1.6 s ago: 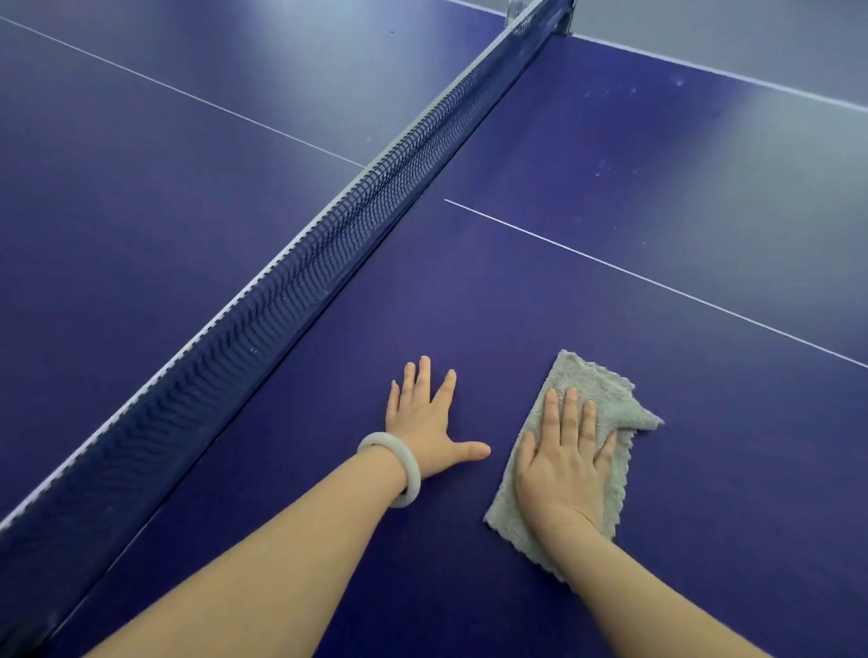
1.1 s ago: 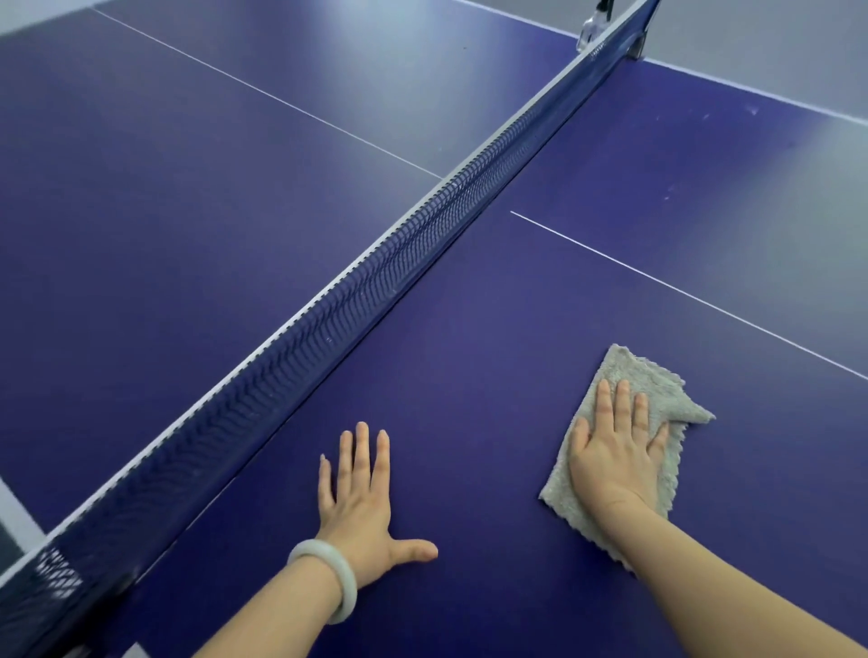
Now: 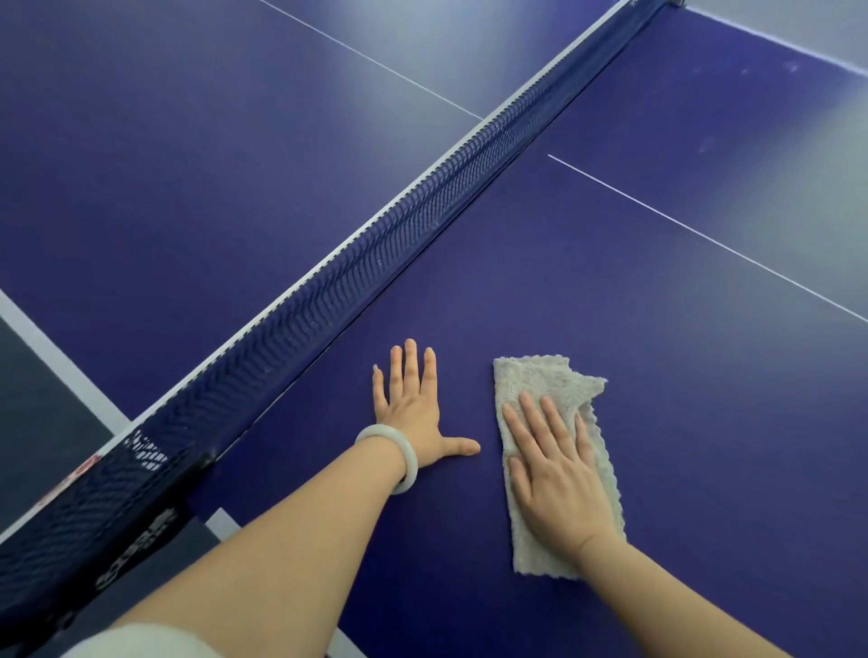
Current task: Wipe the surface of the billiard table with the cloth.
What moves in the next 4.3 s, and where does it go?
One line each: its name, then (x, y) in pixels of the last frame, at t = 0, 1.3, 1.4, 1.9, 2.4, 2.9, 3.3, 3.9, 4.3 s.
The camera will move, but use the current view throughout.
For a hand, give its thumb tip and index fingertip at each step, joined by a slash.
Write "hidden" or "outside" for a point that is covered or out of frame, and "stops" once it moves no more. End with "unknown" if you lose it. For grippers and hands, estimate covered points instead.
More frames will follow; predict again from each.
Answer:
gray cleaning cloth: (557, 464) (512, 591) (489, 539) (381, 520) (408, 623) outside outside outside outside
left hand: (481, 445)/(425, 346) (413, 569)/(317, 457) (409, 571)/(320, 458) (315, 583)/(250, 460) (320, 577)/(267, 456) outside/(510, 653) outside outside outside
right hand: (517, 456)/(514, 407) (467, 567)/(498, 508) (449, 511)/(479, 458) (336, 509)/(341, 457) (364, 589)/(398, 529) outside outside outside outside

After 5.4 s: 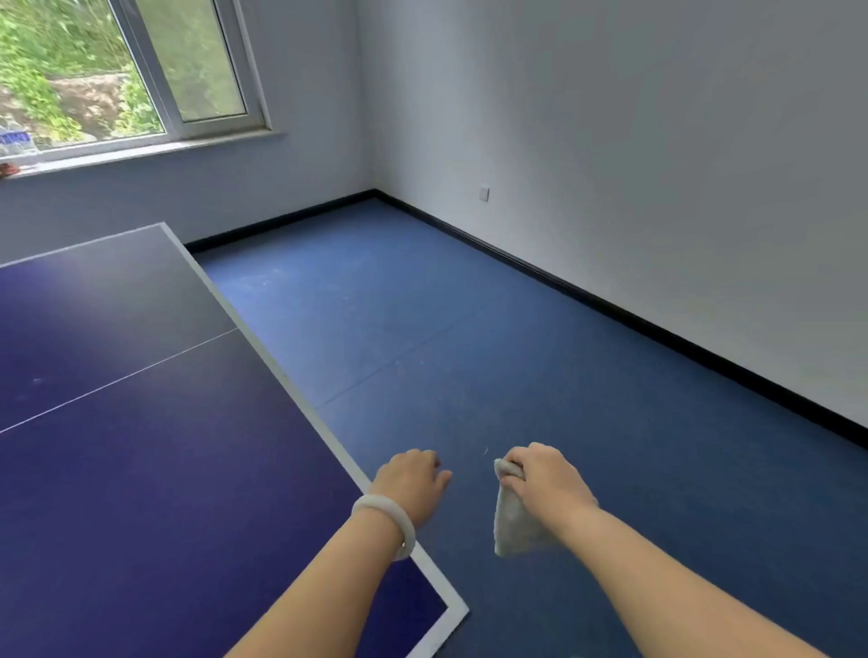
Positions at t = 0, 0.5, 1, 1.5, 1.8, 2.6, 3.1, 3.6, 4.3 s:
gray cleaning cloth: (525, 513) (517, 375) (408, 287) (329, 265) (297, 266) (189, 312) (161, 331) (176, 333) (132, 343)
left hand: (443, 468)/(431, 473) (443, 392)/(430, 396) (364, 305)/(349, 310) (292, 290)/(285, 301) (268, 291)/(260, 302) (199, 366)/(169, 387) (198, 366)/(178, 394) stops
right hand: (507, 468)/(509, 475) (494, 353)/(498, 362) (387, 276)/(388, 280) (308, 257)/(308, 262) (277, 262)/(281, 266) (193, 324)/(160, 326) (170, 346)/(137, 355) (183, 346)/(151, 355) (123, 356)/(93, 354)

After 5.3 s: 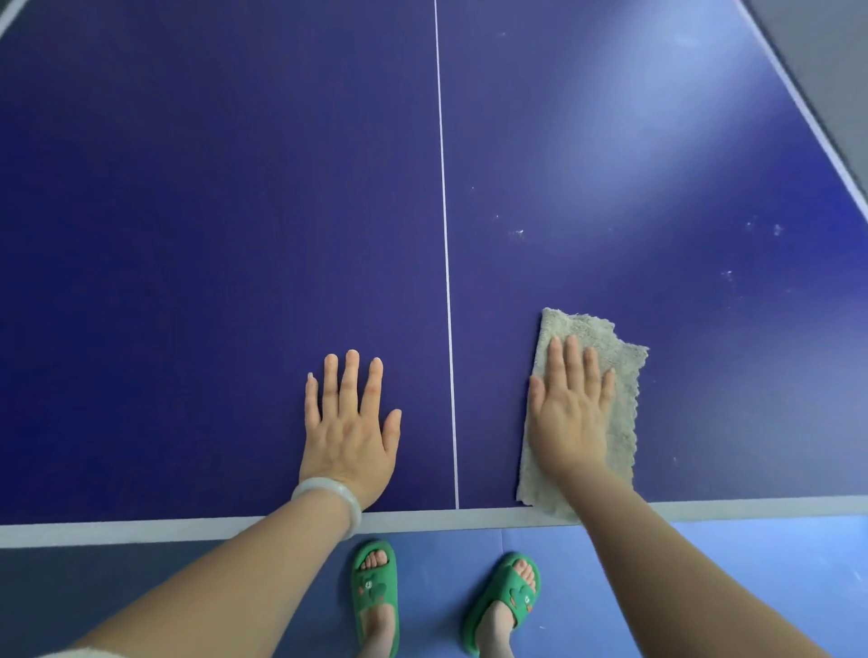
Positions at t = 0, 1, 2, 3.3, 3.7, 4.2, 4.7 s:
gray cleaning cloth: (580, 414) (733, 426) (624, 341) (610, 338) (612, 411) (677, 419) (819, 443)
left hand: (391, 408)/(368, 365) (499, 398)/(449, 366) (501, 392)/(449, 365) (501, 392)/(449, 367) (499, 396)/(448, 371) (525, 393)/(487, 349) (630, 386)/(578, 358)
right hand: (541, 375)/(562, 340) (687, 413)/(673, 370) (584, 327)/(569, 292) (572, 321)/(560, 285) (564, 387)/(557, 345) (636, 395)/(632, 354) (777, 421)/(764, 379)

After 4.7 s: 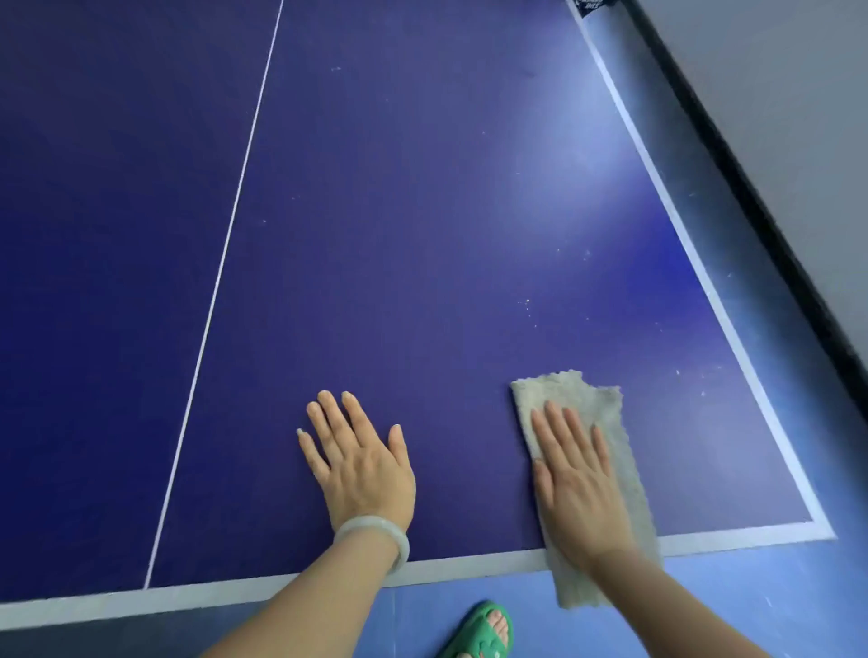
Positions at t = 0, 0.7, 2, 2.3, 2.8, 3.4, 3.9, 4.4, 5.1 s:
gray cleaning cloth: (585, 483) (605, 409) (618, 440) (616, 440) (728, 474) (754, 432) (733, 470) (694, 372) (703, 316)
left hand: (389, 429)/(339, 400) (388, 430)/(339, 404) (390, 428)/(339, 404) (415, 413)/(375, 382) (539, 389)/(489, 360) (543, 392)/(490, 363) (538, 395)/(488, 366) (530, 392)/(488, 365) (575, 390)/(528, 370)
right hand: (547, 460)/(544, 414) (571, 381)/(576, 344) (579, 408)/(584, 368) (575, 409)/(583, 366) (684, 452)/(671, 410) (714, 401)/(705, 365) (682, 454)/(672, 411) (654, 352)/(642, 319) (669, 306)/(655, 274)

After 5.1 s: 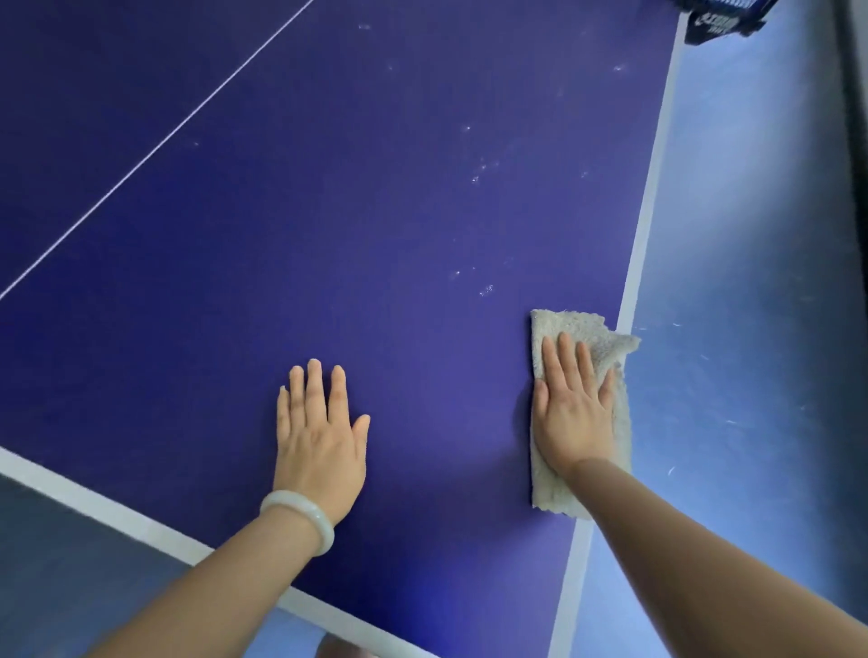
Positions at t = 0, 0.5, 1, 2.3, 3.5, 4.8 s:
gray cleaning cloth: (580, 411) (574, 422) (563, 418) (537, 340) (354, 368) (563, 301)
left hand: (360, 418)/(330, 376) (420, 434)/(370, 403) (417, 433)/(368, 404) (414, 432)/(365, 407) (382, 454)/(328, 456) (465, 301)/(414, 297)
right hand: (546, 382)/(552, 340) (539, 414)/(526, 370) (530, 418)/(504, 379) (493, 346)/(468, 312) (320, 401)/(267, 384) (528, 324)/(498, 300)

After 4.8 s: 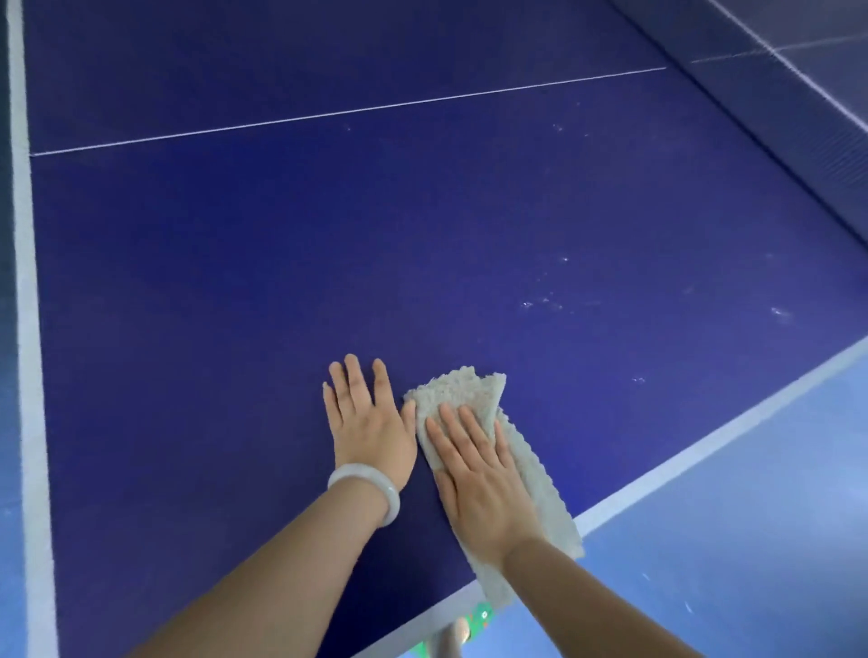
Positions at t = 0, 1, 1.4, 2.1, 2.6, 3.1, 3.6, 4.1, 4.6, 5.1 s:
gray cleaning cloth: (494, 475) (539, 387) (611, 390) (538, 375) (509, 392) (594, 393) (652, 403) (653, 378) (645, 375) (653, 373)
left hand: (406, 395)/(371, 356) (422, 390)/(371, 369) (421, 389)/(371, 369) (420, 392)/(369, 368) (422, 392)/(372, 369) (421, 393)/(371, 372) (554, 365)/(503, 345) (550, 372)/(501, 357) stops
right hand: (444, 465)/(439, 419) (497, 367)/(498, 330) (576, 372)/(576, 336) (512, 350)/(521, 314) (465, 383)/(457, 344) (563, 367)/(569, 332) (609, 396)/(598, 357) (611, 375)/(595, 339) (609, 370)/(589, 336) (620, 361)/(604, 327)

